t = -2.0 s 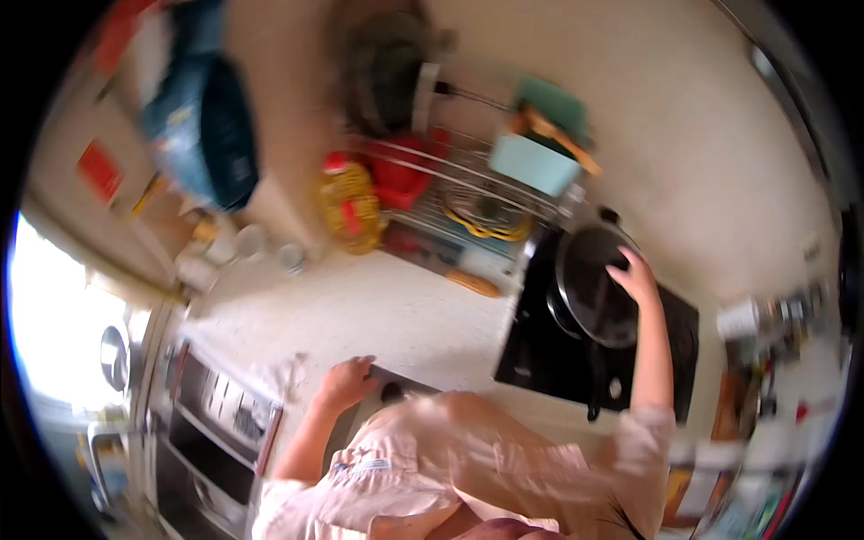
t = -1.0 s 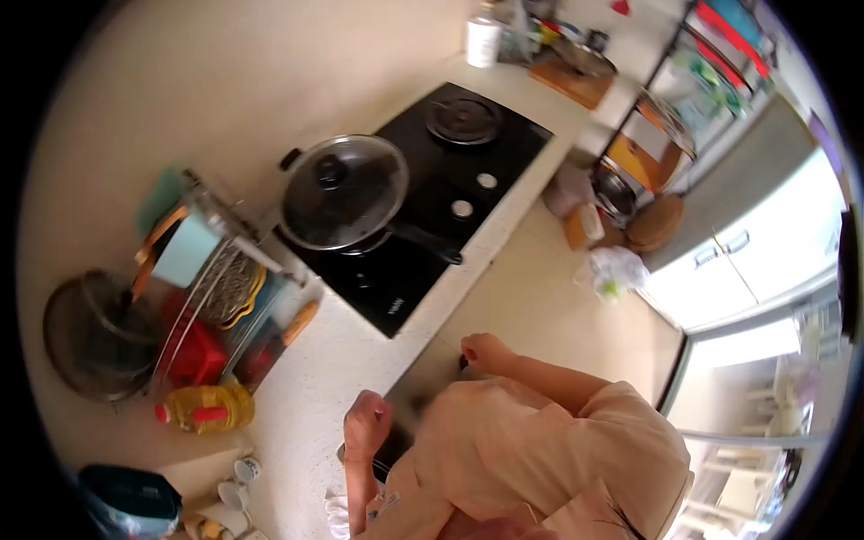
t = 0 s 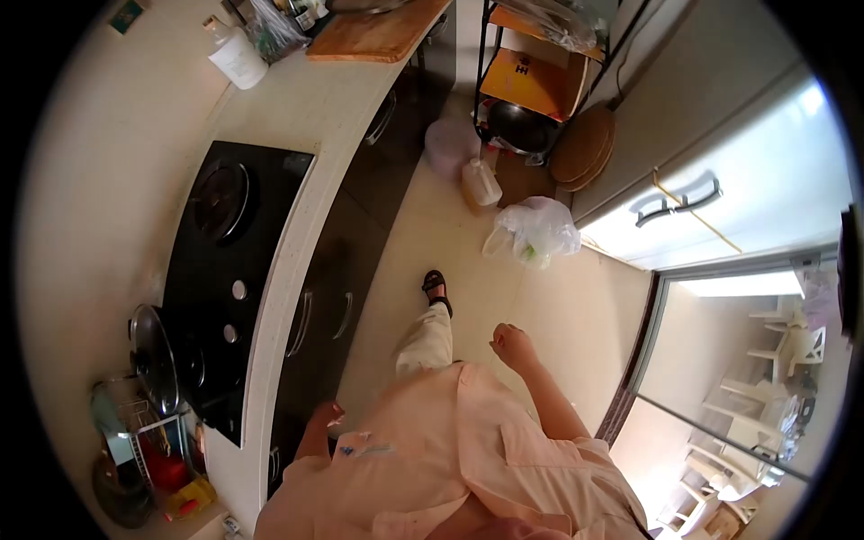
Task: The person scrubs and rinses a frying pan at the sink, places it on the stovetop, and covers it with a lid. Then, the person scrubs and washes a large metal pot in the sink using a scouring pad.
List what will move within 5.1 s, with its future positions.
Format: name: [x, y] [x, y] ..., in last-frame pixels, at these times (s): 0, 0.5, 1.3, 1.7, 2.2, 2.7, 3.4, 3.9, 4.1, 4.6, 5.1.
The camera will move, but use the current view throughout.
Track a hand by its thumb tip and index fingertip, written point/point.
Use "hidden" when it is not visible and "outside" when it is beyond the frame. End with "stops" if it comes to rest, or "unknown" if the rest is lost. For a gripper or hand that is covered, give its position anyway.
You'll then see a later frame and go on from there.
large steel pot with black handles: [520, 128] [520, 128] [510, 124] [515, 127] [508, 134] [530, 167] [491, 238] [496, 532] outside outside outside
left hand: [343, 410]/[340, 414] [383, 249]/[381, 255] [434, 365]/[436, 373] [430, 369]/[432, 375] [430, 336]/[433, 342] [460, 206]/[459, 215] [503, 312]/[492, 308] [549, 514]/[534, 518] [567, 539]/outside outside outside
right hand: [493, 343]/[499, 340] [507, 189]/[506, 192] [498, 128]/[490, 133] [506, 134]/[499, 135] [513, 148]/[507, 152] [559, 182]/[554, 191] [561, 215]/[565, 214] [531, 487]/[527, 467] [525, 532]/[521, 514] outside outside

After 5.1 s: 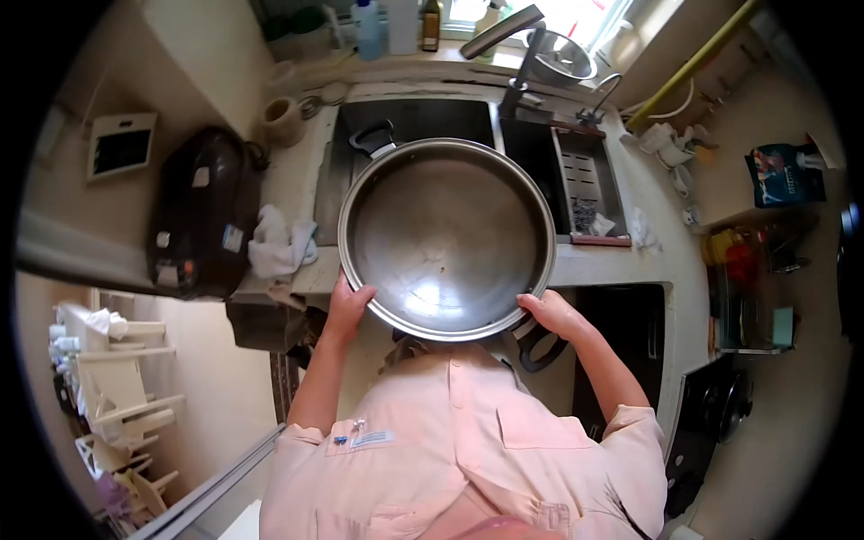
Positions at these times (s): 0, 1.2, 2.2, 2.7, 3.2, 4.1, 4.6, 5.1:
large steel pot with black handles: [447, 239] [556, 173] stops
shallow round steel basin: [431, 182] [431, 182] [430, 188] [429, 192] [402, 185] hidden hidden [438, 183]
left hand: [371, 289]/[368, 263] [519, 216]/[498, 198] [430, 203]/[416, 186] [409, 188]/[405, 184] [430, 201]/[422, 195] [444, 171]/[444, 176] [476, 177]/[473, 176] [433, 180]/[436, 174]
right hand: [521, 301]/[520, 310] [612, 209]/[624, 226] [643, 217]/[646, 207] [665, 255]/[667, 249] [660, 280]/[662, 278] [588, 378]/[586, 378] [548, 427]/[545, 427] [539, 431]/[537, 433]

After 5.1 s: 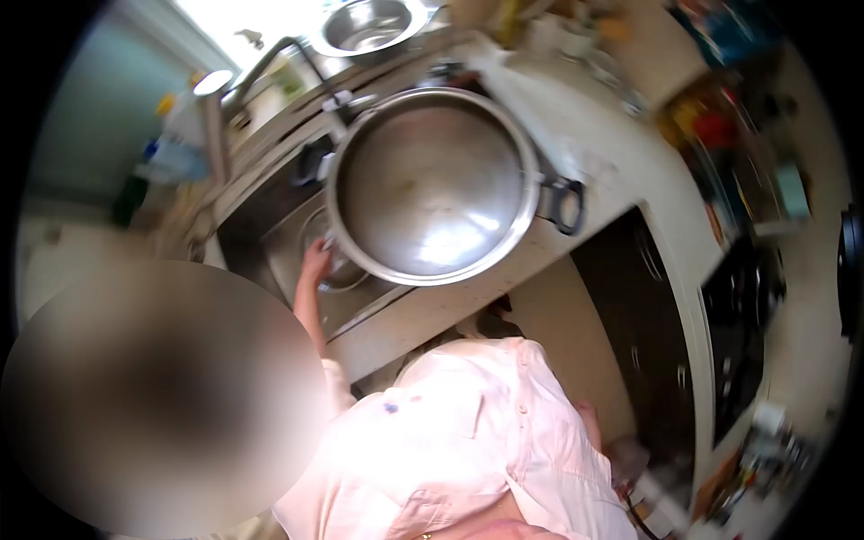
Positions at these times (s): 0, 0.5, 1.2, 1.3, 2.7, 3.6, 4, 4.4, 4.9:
large steel pot with black handles: [433, 186] [433, 186] [433, 186] [433, 186] [425, 189] [432, 199] [354, 294] [377, 261] [423, 191]
shallow round steel basin: [335, 251] [319, 261] [312, 270] [331, 254] [313, 251] stops
left hand: [329, 249]/[330, 238] [347, 272]/[344, 261] [350, 290]/[350, 282] [370, 274]/[368, 269] [344, 198]/[334, 196] [342, 254]/[343, 241] [284, 379]/[283, 379] [321, 348]/[317, 338] [352, 247]/[347, 235]
right hand: [570, 403]/[568, 404] [579, 322]/[578, 323] [567, 252]/[571, 250] [571, 251]/[575, 249] [563, 197]/[566, 188] [570, 210]/[568, 194] [498, 264]/[495, 251] [517, 220]/[511, 208] [558, 188]/[556, 178]

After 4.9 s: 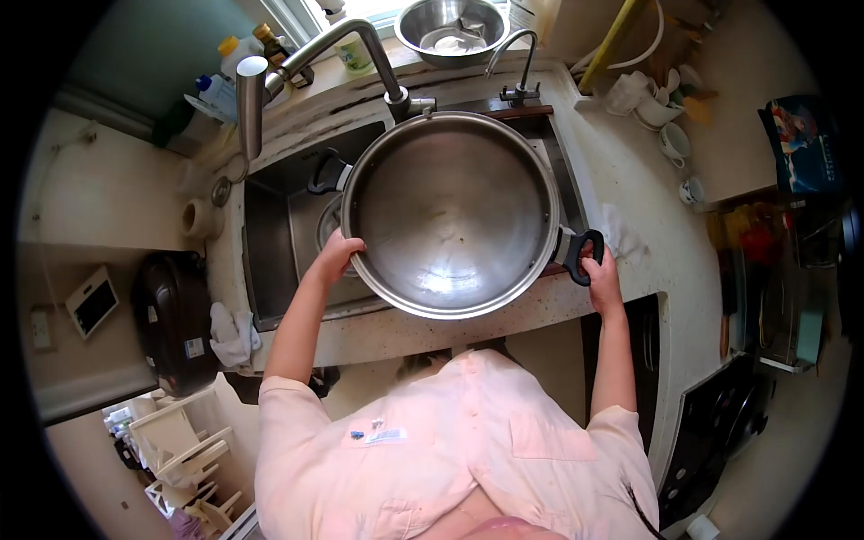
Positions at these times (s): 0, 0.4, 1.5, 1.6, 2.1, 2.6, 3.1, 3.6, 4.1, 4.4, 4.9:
large steel pot with black handles: [451, 216] [449, 216] [432, 216] [432, 216] [427, 208] [418, 208] [418, 208] [418, 208] [434, 219] stops
steel wool scouring pad: hidden hidden [481, 225] [470, 247] [457, 249] stops
left hand: [364, 245]/[365, 230] [368, 239]/[364, 225] [299, 205]/[306, 213] [304, 201]/[308, 203] [363, 239]/[352, 225] [309, 195]/[256, 189] [291, 115]/[283, 135] [314, 134]/[304, 132] [362, 262]/[357, 234] stops
right hand: [584, 260]/[586, 249] [562, 223]/[556, 210] [473, 246]/[481, 225] [468, 240]/[478, 218] [542, 83]/[542, 70] [535, 89]/[537, 84] [426, 98]/[444, 115] [412, 114]/[438, 122] [410, 121]/[436, 107] [416, 104]/[428, 101] [424, 95]/[438, 105]

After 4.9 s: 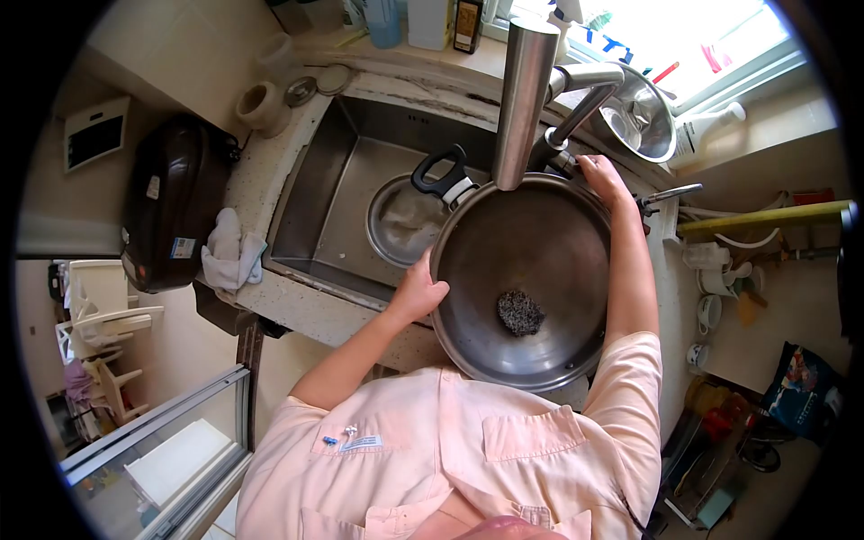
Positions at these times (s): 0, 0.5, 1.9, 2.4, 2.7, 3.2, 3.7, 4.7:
steel wool scouring pad: [520, 312] [520, 312] [554, 265] [593, 243] [484, 222] [510, 256] [545, 272] [513, 350]
left hand: [442, 280]/[441, 241] [442, 279]/[442, 242] [445, 263]/[452, 234] [445, 267]/[451, 242] [455, 257]/[451, 248] [449, 260]/[449, 249] [450, 263]/[453, 241] [451, 270]/[456, 242]
right hand: [580, 158]/[582, 174] [582, 161]/[575, 164] [560, 282]/[556, 264] [586, 247]/[596, 237] [474, 233]/[487, 214] [519, 270]/[512, 258] [539, 291]/[541, 271] [509, 357]/[518, 351]

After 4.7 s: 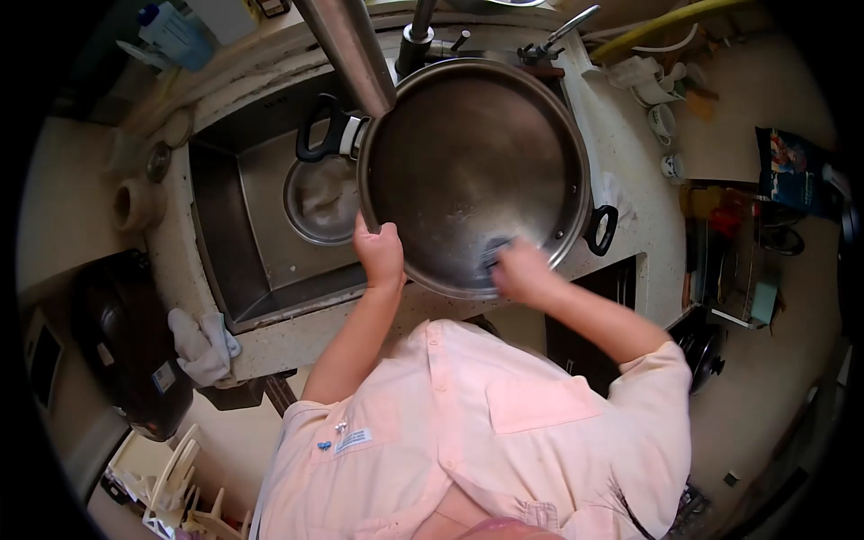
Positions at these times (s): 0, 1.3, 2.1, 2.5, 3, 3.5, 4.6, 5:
steel wool scouring pad: [497, 255] [520, 108] [483, 176] [496, 174] [426, 256] [353, 172] [597, 180] [609, 193]
left hand: [390, 221]/[377, 192] [385, 221]/[372, 194] [390, 219]/[377, 190] [384, 198]/[378, 184] [350, 199]/[389, 181] [391, 212]/[373, 189] [390, 203]/[378, 178] [381, 192]/[381, 167]
right hand: [497, 265]/[503, 253] [523, 113]/[522, 105] [490, 188]/[481, 177] [506, 185]/[492, 170] [437, 268]/[424, 246] [359, 189]/[357, 165] [601, 173]/[610, 170] [624, 187]/[613, 174]

